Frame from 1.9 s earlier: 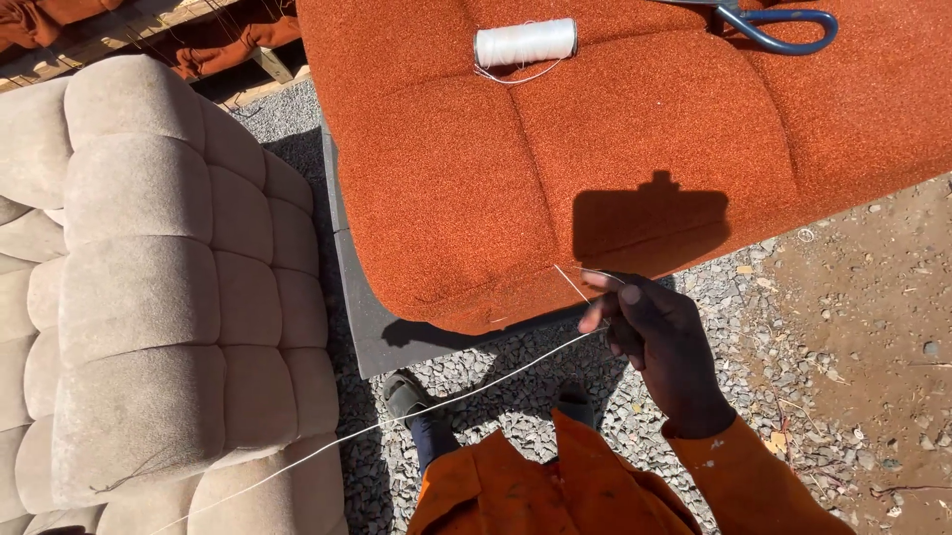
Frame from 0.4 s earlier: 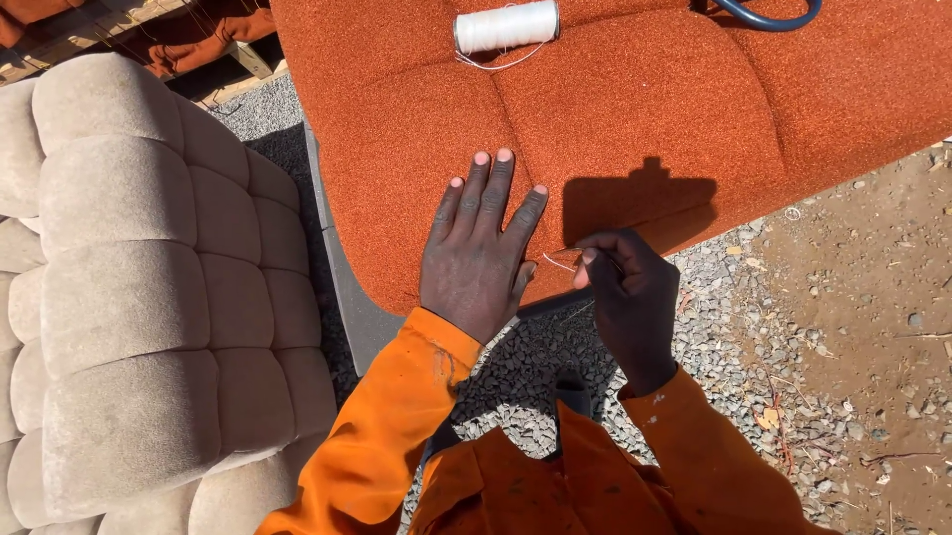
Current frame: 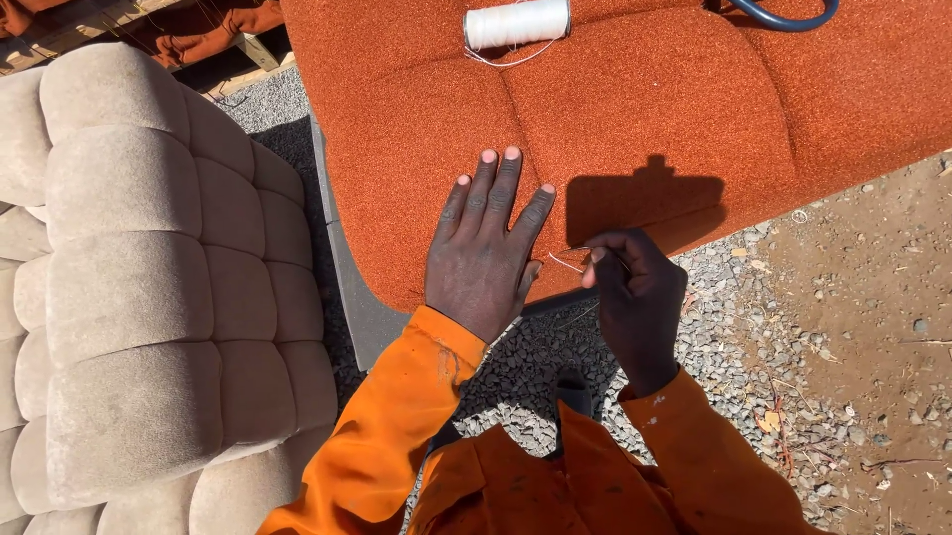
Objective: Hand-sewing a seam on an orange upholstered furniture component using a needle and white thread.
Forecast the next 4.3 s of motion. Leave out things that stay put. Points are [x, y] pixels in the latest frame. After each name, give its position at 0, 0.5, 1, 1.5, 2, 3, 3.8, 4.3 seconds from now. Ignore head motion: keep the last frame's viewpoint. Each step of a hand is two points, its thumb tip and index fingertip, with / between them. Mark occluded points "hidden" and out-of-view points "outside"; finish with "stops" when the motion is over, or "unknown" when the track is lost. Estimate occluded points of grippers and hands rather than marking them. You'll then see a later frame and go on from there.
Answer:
curved sewing needle: [574, 250] [561, 256] [581, 257] [559, 261] [575, 256] [553, 256] [440, 328] [399, 265]
length of white thread: [565, 265] [564, 281] [571, 280] [565, 281] [577, 301] [583, 261] [562, 289] [551, 299]
left hand: [535, 262]/[549, 185] [533, 266]/[552, 187] [520, 270]/[531, 179] [481, 276]/[530, 199] [516, 273]/[545, 232] [515, 281]/[528, 271] [421, 311]/[440, 339] [373, 267]/[404, 262]
right hand: [600, 247]/[586, 252] [574, 253]/[566, 259] [600, 284]/[598, 275] [577, 273]/[560, 276] [607, 264]/[603, 261] [602, 242]/[586, 246] [447, 354]/[443, 351] [426, 296]/[416, 323]

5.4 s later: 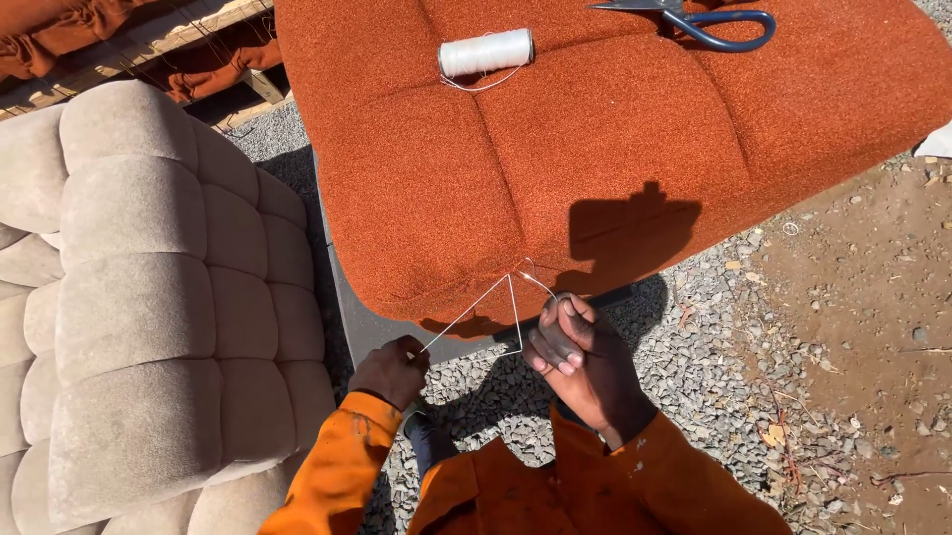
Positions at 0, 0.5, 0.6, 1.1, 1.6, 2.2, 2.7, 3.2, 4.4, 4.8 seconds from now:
curved sewing needle: [538, 282] [545, 256] [537, 268] [529, 263] [519, 265] [538, 268] [526, 260] [534, 263] [505, 272] [483, 274]
length of white thread: [476, 305] [400, 403] [436, 399] [526, 298] [522, 294] [524, 298] [536, 291] [537, 295] [514, 311] [522, 277]
right hand: [563, 304]/[547, 324] [573, 274]/[546, 266] [567, 276]/[544, 264] [557, 271]/[544, 264] [536, 267]/[528, 261] [557, 295]/[548, 282] [551, 269]/[538, 270] [556, 273]/[541, 271] [520, 273]/[508, 271] [542, 285]/[534, 276]

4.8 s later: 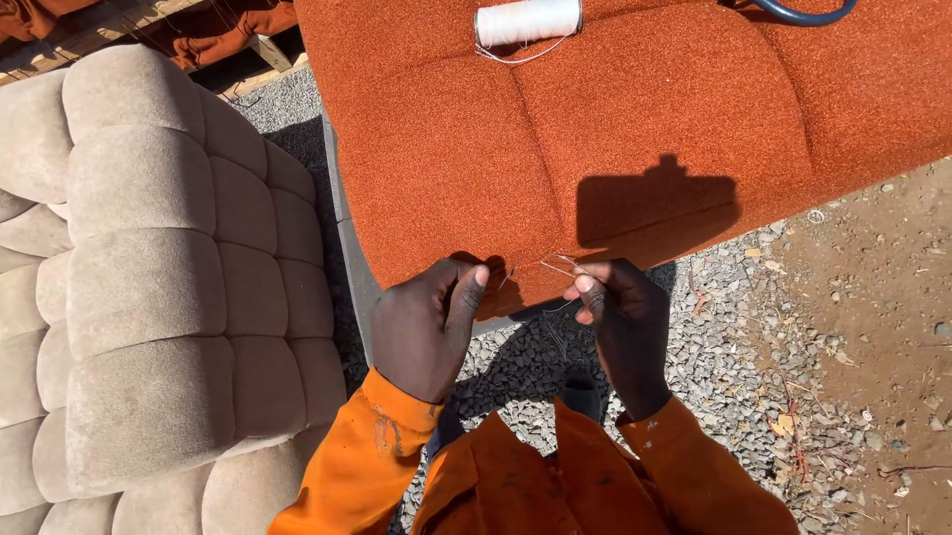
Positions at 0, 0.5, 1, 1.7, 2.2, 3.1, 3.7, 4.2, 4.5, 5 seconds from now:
curved sewing needle: [521, 267] [494, 293] [491, 346] [616, 274] [641, 275] [617, 265] [619, 250] [921, 208] [573, 274] [558, 258]
length of white thread: [559, 270] [560, 264] [566, 317] [548, 299] [551, 304] [444, 325] [540, 320] [596, 283] [561, 308] [551, 303]
left hand: [483, 268]/[483, 279] [489, 321]/[475, 346] [428, 332]/[410, 298] [466, 280]/[413, 201] [494, 324]/[512, 311] [295, 421]/[305, 416] [408, 334]/[396, 290] [528, 261]/[518, 172] [519, 253]/[514, 175] [520, 249]/[514, 180]
right hand: [582, 280]/[573, 270] [624, 277]/[621, 250] [502, 340]/[467, 353] [623, 281]/[597, 278] [620, 290]/[586, 293] [602, 285]/[563, 271] [605, 267]/[597, 241] [878, 241]/[857, 172] [612, 280]/[595, 277] [589, 267]/[569, 258]

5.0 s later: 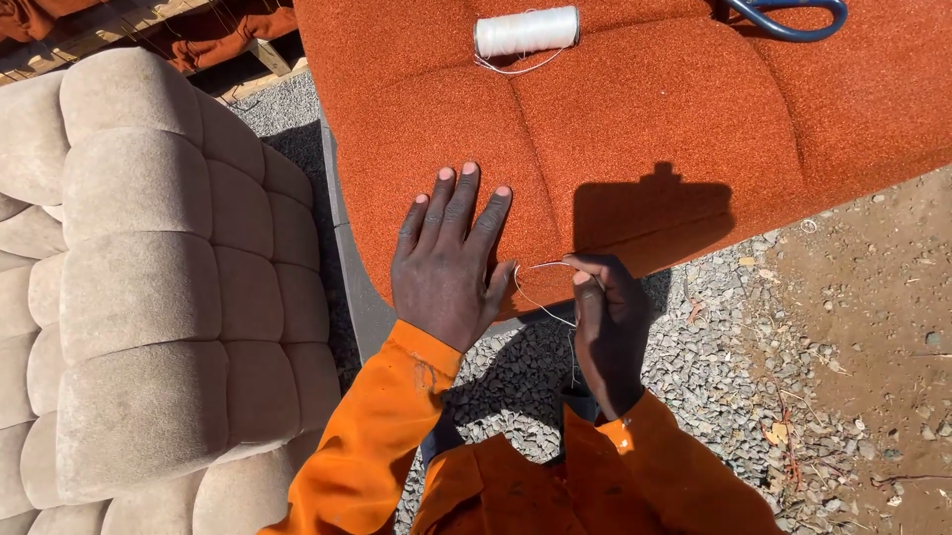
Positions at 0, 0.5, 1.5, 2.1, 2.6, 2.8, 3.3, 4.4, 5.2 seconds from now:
curved sewing needle: [550, 265] [552, 265] [551, 270] [526, 282] [546, 266] [549, 266] [546, 268] [544, 277] [541, 269]
left hand: [513, 256]/[507, 188] [513, 257]/[505, 190] [513, 254]/[511, 194] [469, 240]/[496, 209] [470, 240]/[499, 209] [467, 240]/[498, 211] [469, 238]/[501, 209] [459, 225]/[489, 222] [494, 288]/[504, 280]
right hand: [580, 274]/[561, 265] [580, 277]/[561, 268] [575, 280]/[558, 274] [547, 290]/[535, 278] [572, 273]/[557, 271] [582, 273]/[566, 270] [568, 274]/[553, 271] [550, 294]/[541, 285] [574, 260]/[565, 258]

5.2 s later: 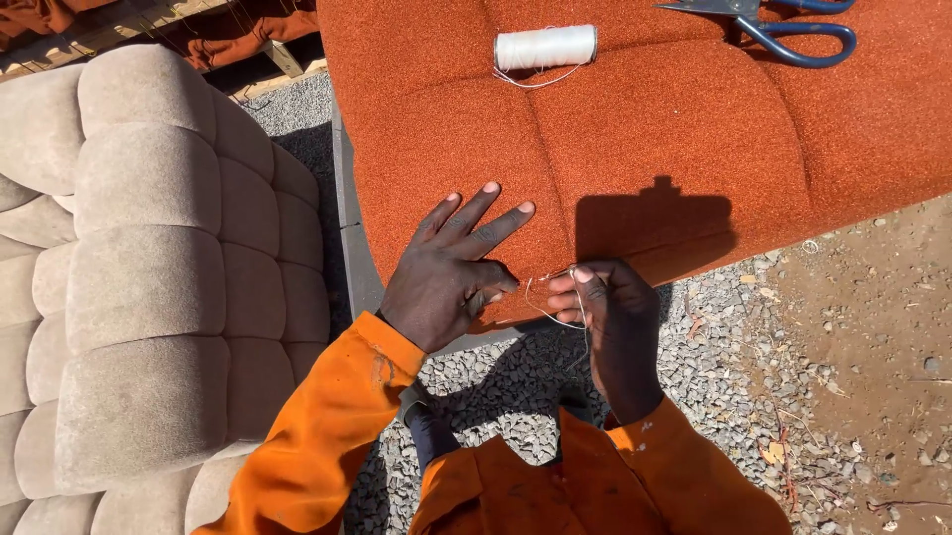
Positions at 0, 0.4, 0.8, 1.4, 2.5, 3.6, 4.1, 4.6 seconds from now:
curved sewing needle: [547, 278] [539, 282] [531, 288] [364, 339] [241, 231] [534, 295] [542, 284] [547, 282]
length of white thread: [558, 320] [540, 315] [550, 330] [508, 310] [455, 297] [466, 402] [535, 357] [543, 348]
left hand: [501, 295]/[512, 288] [497, 287]/[509, 282] [509, 303]/[494, 313] [346, 316]/[393, 300] [421, 297]/[418, 301] [274, 448]/[268, 378] [495, 280]/[469, 213] [494, 284]/[472, 215]
right hand: [581, 271]/[571, 269] [583, 272]/[576, 277] [574, 284]/[567, 290] [414, 366]/[377, 372] [282, 281]/[317, 361] [565, 310]/[548, 285] [571, 301]/[558, 293] [571, 295]/[558, 287]

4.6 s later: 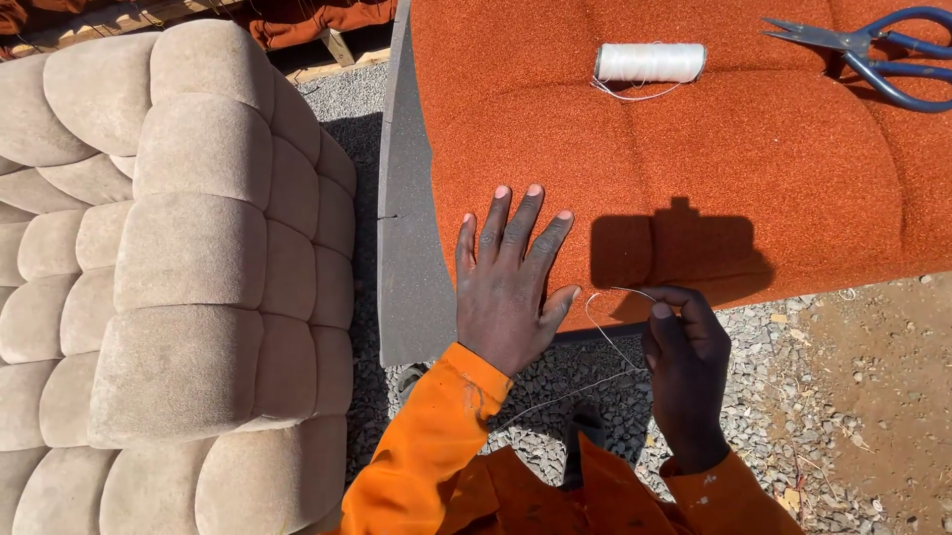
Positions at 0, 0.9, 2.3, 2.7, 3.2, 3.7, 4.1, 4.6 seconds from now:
curved sewing needle: [631, 290] [618, 286] [624, 298] [605, 293] [612, 293] [628, 291] [629, 291] [623, 298]
length of white thread: [620, 355] [606, 354] [608, 350] [595, 344] [594, 348] [600, 344] [599, 345] [617, 349]
left hand: [575, 286]/[569, 214] [572, 283]/[571, 216] [566, 281]/[524, 207] [541, 268]/[526, 205] [533, 264]/[527, 207] [531, 264]/[522, 205] [531, 264]/[522, 204] [537, 270]/[525, 209]
right hand: [657, 306]/[641, 297] [642, 301]/[627, 295] [640, 314]/[619, 311] [628, 301]/[601, 304] [632, 307]/[609, 301] [646, 301]/[622, 294] [645, 301]/[624, 296] [644, 317]/[628, 303]

